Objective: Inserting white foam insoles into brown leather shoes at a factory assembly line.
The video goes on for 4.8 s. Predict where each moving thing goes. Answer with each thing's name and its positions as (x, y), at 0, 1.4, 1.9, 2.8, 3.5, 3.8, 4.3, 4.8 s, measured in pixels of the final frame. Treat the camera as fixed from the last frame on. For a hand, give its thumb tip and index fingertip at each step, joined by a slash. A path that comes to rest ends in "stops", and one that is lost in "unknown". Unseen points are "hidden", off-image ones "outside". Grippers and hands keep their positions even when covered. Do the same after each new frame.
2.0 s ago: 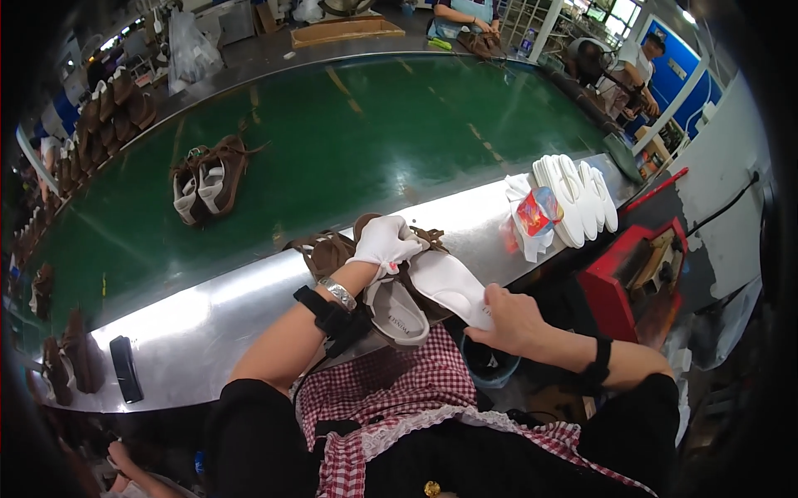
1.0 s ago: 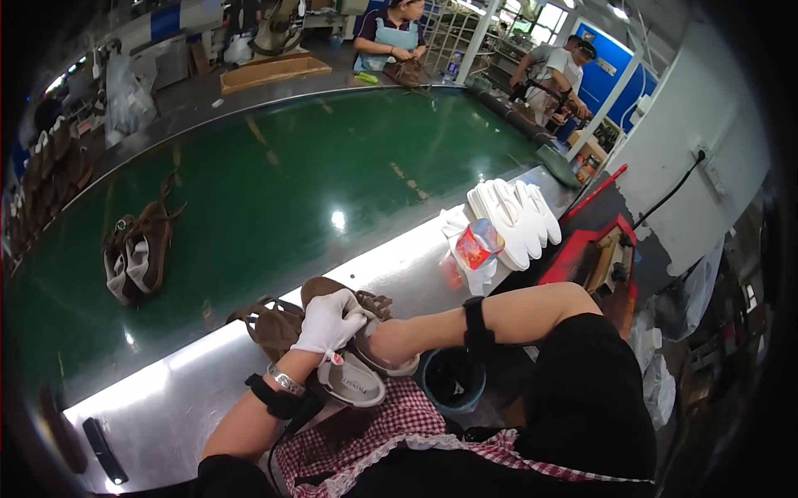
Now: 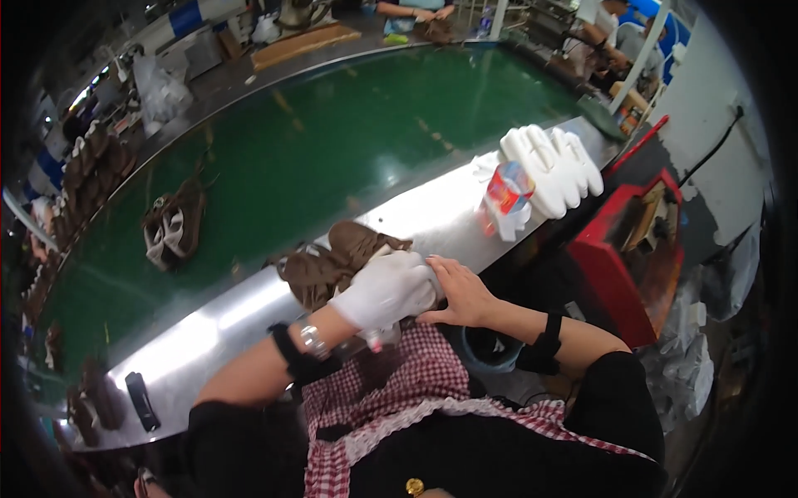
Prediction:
brown leather shoe: (372, 253) (374, 274) (374, 274) (374, 274) (368, 274) (338, 289) (316, 144) (300, 156)
brown leather shoe: (319, 281) (339, 303) (315, 315) (290, 302) (307, 299) (285, 302) (269, 167) (270, 166)
left hand: (417, 288)/(406, 277) (343, 308)/(329, 289) (334, 338)/(326, 329) (330, 368)/(342, 357) (353, 336)/(356, 321) (368, 353)/(343, 331) (324, 176)/(313, 173) (333, 201)/(328, 172)
right hand: (420, 304)/(425, 258) (384, 360)/(385, 303) (396, 361)/(391, 326) (332, 368)/(339, 317) (407, 283)/(406, 262) (373, 294)/(375, 292) (385, 273)/(380, 251) (386, 267)/(380, 247)

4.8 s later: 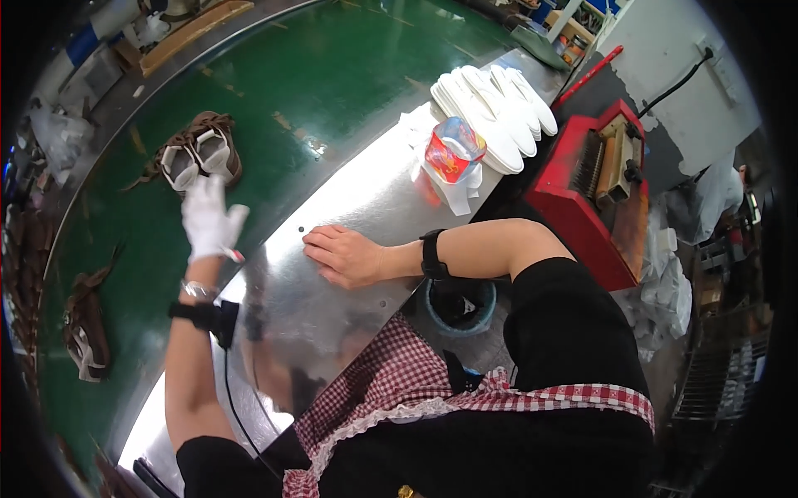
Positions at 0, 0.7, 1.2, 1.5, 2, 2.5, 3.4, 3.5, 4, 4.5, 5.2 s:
left hand: (248, 210)/(233, 178) outside/(648, 492) unknown
right hand: (328, 270)/(315, 250) (335, 240)/(320, 226) (348, 236)/(331, 219) (346, 253)/(333, 240) (324, 292)/(315, 283) (260, 350)/(266, 340) (251, 332)/(248, 326) (255, 332)/(251, 327) (254, 329)/(256, 320) (259, 330)/(247, 324) (260, 333)/(252, 328)

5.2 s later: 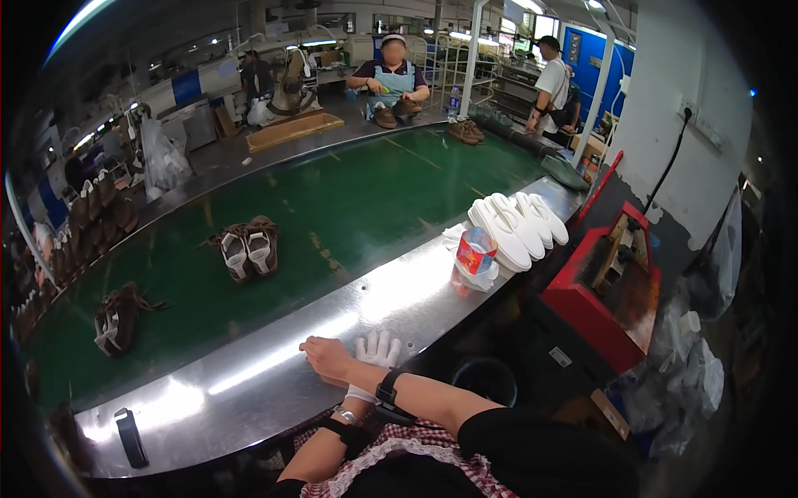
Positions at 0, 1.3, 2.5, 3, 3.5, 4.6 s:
brown leather shoe: hidden hidden (425, 178) (426, 182) (329, 264) (316, 347)
brown leather shoe: hidden hidden (449, 165) (446, 165) (353, 251) (365, 332)
left hand: (398, 361)/(394, 341) (399, 361)/(398, 340) (313, 405)/(304, 394) (312, 419)/(304, 408) (320, 301)/(300, 286) (296, 312)/(292, 302)
right hand: (308, 355)/(303, 350) (305, 357)/(318, 361) (432, 181)/(446, 175) (433, 186)/(455, 184) (342, 269)/(358, 264) (298, 299)/(307, 304)

